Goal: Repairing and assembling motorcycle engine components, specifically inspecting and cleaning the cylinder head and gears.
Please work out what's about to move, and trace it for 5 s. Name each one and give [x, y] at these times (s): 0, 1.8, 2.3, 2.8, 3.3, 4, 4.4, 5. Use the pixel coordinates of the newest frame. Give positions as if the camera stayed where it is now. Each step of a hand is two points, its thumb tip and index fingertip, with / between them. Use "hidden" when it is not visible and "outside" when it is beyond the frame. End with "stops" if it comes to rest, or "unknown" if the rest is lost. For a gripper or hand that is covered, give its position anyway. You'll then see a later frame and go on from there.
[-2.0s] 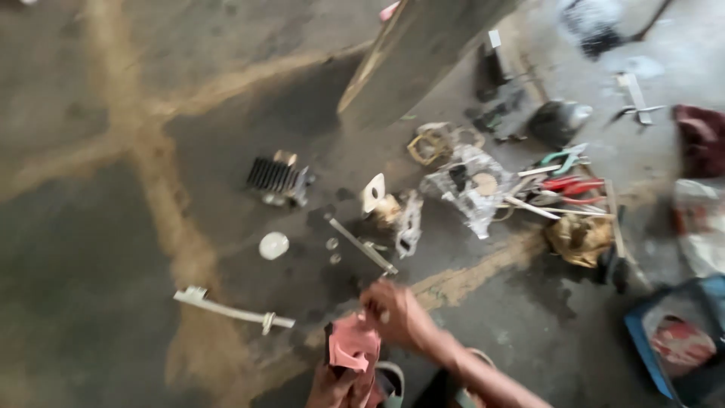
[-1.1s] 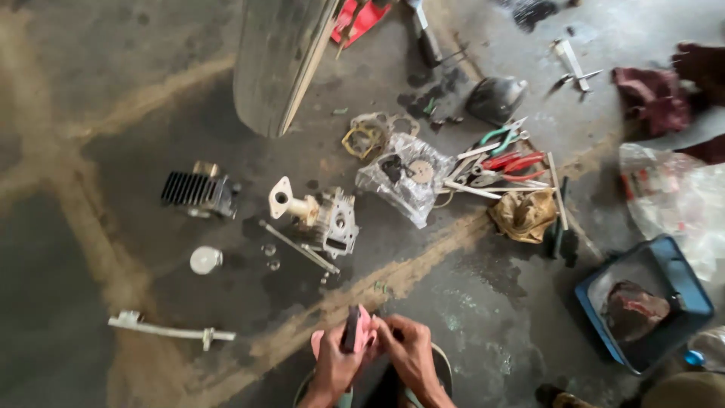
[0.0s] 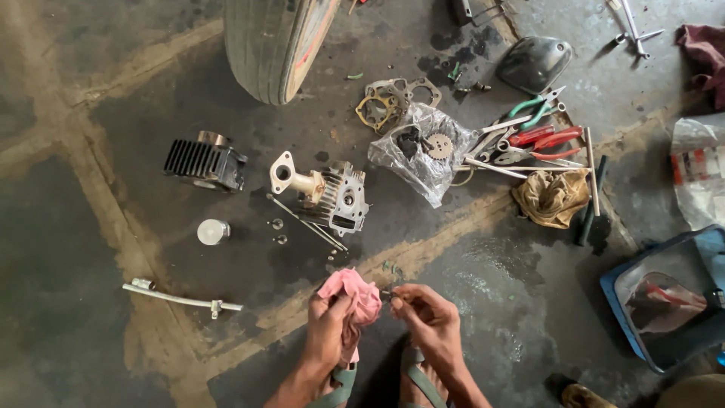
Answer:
pink cleaning rag: [352, 297] [367, 320] [365, 328] [363, 336] [346, 328] [321, 338] [327, 333] [328, 324]
small metal fastener: [387, 295] hidden [451, 162] [444, 156] hidden hidden hidden hidden
small metal nut: [331, 258] [331, 258] [331, 258] [331, 258] [331, 258] hidden hidden [320, 292]
left hand: [357, 293]/[365, 293] [354, 332]/[359, 324] unknown
right hand: [396, 305]/[396, 292] [459, 210]/[457, 204] [456, 163]/[457, 156] [457, 167]/[451, 150] [394, 248]/[392, 239] [345, 265]/[334, 255] [337, 273]/[326, 263] [336, 304]/[329, 291]

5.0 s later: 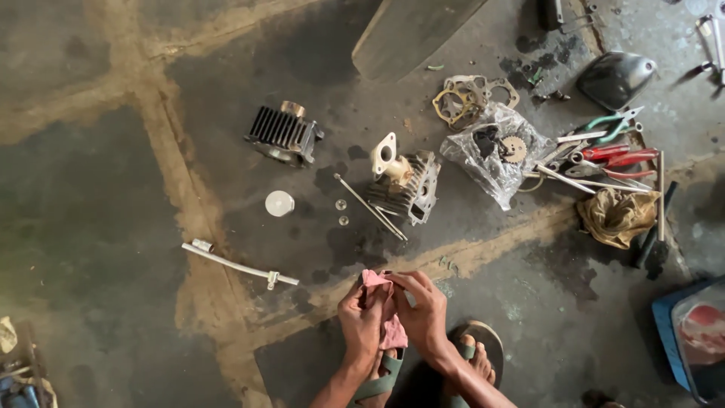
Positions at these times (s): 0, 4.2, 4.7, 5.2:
pink cleaning rag: [383, 306] hidden hidden [408, 296]

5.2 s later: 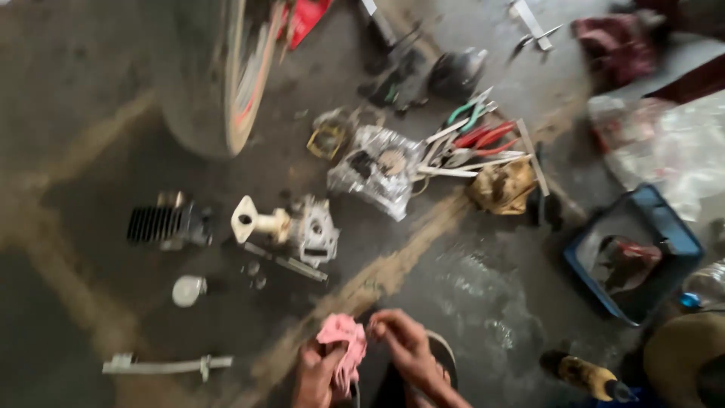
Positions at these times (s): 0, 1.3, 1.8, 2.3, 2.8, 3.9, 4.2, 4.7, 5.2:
pink cleaning rag: [343, 343] [342, 339] [350, 335] [340, 325] [334, 352] [334, 358] [286, 364] [298, 375] [292, 381]
left hand: [346, 344]/[346, 332] [350, 335]/[353, 330] [362, 336]/[361, 329] [348, 328]/[343, 317] [343, 354]/[345, 347] [318, 358]/[332, 350] [285, 357]/[300, 339] [278, 383]/[282, 364] outside/[299, 375]
right hand: [381, 334]/[369, 325] [361, 340]/[359, 331] [371, 329]/[365, 327] [360, 323]/[355, 327] [384, 164]/[377, 164] [362, 266]/[354, 261] [298, 381]/[288, 364] [307, 290]/[305, 281] [313, 291]/[313, 284]

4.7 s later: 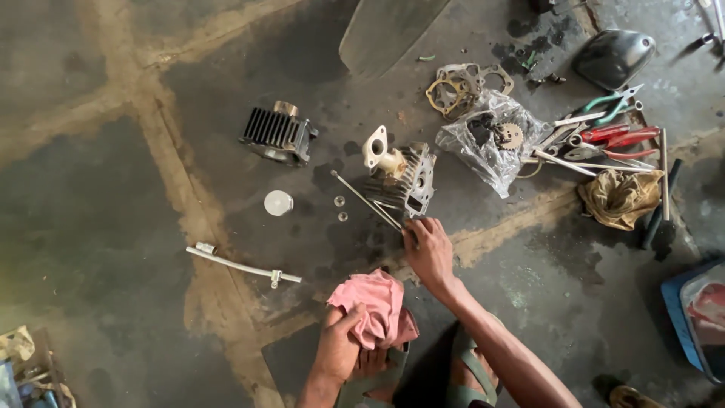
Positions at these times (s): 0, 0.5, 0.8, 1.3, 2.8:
pink cleaning rag: [376, 306] [378, 309] [367, 303] [390, 271] [420, 270]
shorter steel engine bolt: [389, 215] [389, 215] [389, 220] [401, 267] hidden
left hand: [358, 305]/[362, 291] [373, 345]/[383, 306] [355, 336]/[368, 292] [364, 283]/[385, 270] [403, 266]/[406, 272]
right hand: [407, 233]/[408, 224] [408, 236]/[410, 230] [409, 245]/[410, 239] [415, 302]/[420, 295] [422, 319]/[429, 312]

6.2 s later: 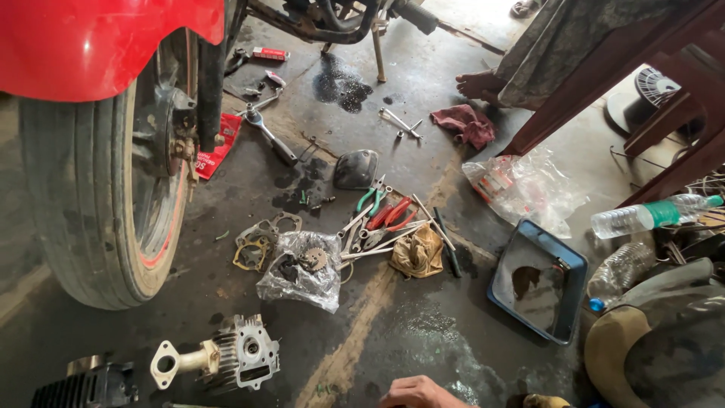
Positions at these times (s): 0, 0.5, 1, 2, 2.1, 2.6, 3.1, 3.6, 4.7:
shorter steel engine bolt: hidden [385, 405] outside [296, 277] [294, 278] [287, 289] stops
right hand: outside/[390, 406] [390, 382]/[413, 404] [390, 403]/outside [291, 252]/[281, 252] [287, 254]/[279, 255] outside outside outside outside

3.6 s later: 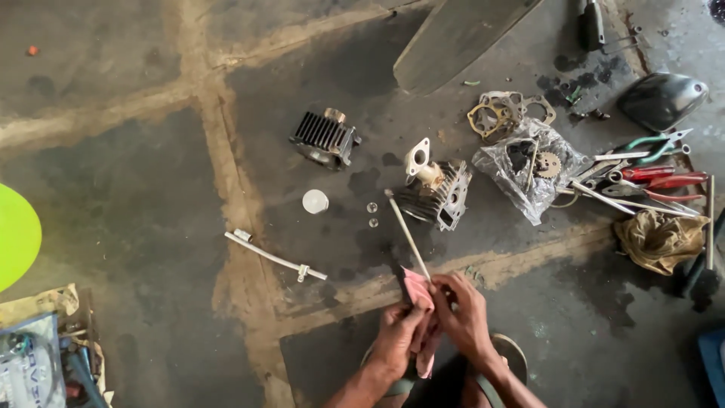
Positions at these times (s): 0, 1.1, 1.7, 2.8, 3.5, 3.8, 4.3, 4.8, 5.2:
pink cleaning rag: [421, 314] [455, 287] [450, 282] [445, 291] [427, 281] [433, 279] [453, 308] [448, 308] [488, 328]
long steel engine bolt: [409, 236] [469, 328] [460, 337] [452, 341] [452, 324] [447, 326] [446, 333] [436, 355] [492, 292]
left hand: [423, 301]/[427, 318] [420, 268]/[436, 273] [441, 275]/[443, 281] [421, 283]/[428, 271] [413, 279]/[408, 295] [410, 268]/[420, 271] [428, 285]/[436, 286] [420, 281]/[438, 286] [493, 321]/[502, 334]
right hand: [431, 289]/[433, 281] [517, 395]/[507, 392] [496, 393]/[489, 389] [483, 384]/[480, 392] [496, 353]/[506, 364] [487, 367]/[490, 374] [473, 365]/[473, 379] [448, 387]/[451, 403] [529, 326]/[516, 331]

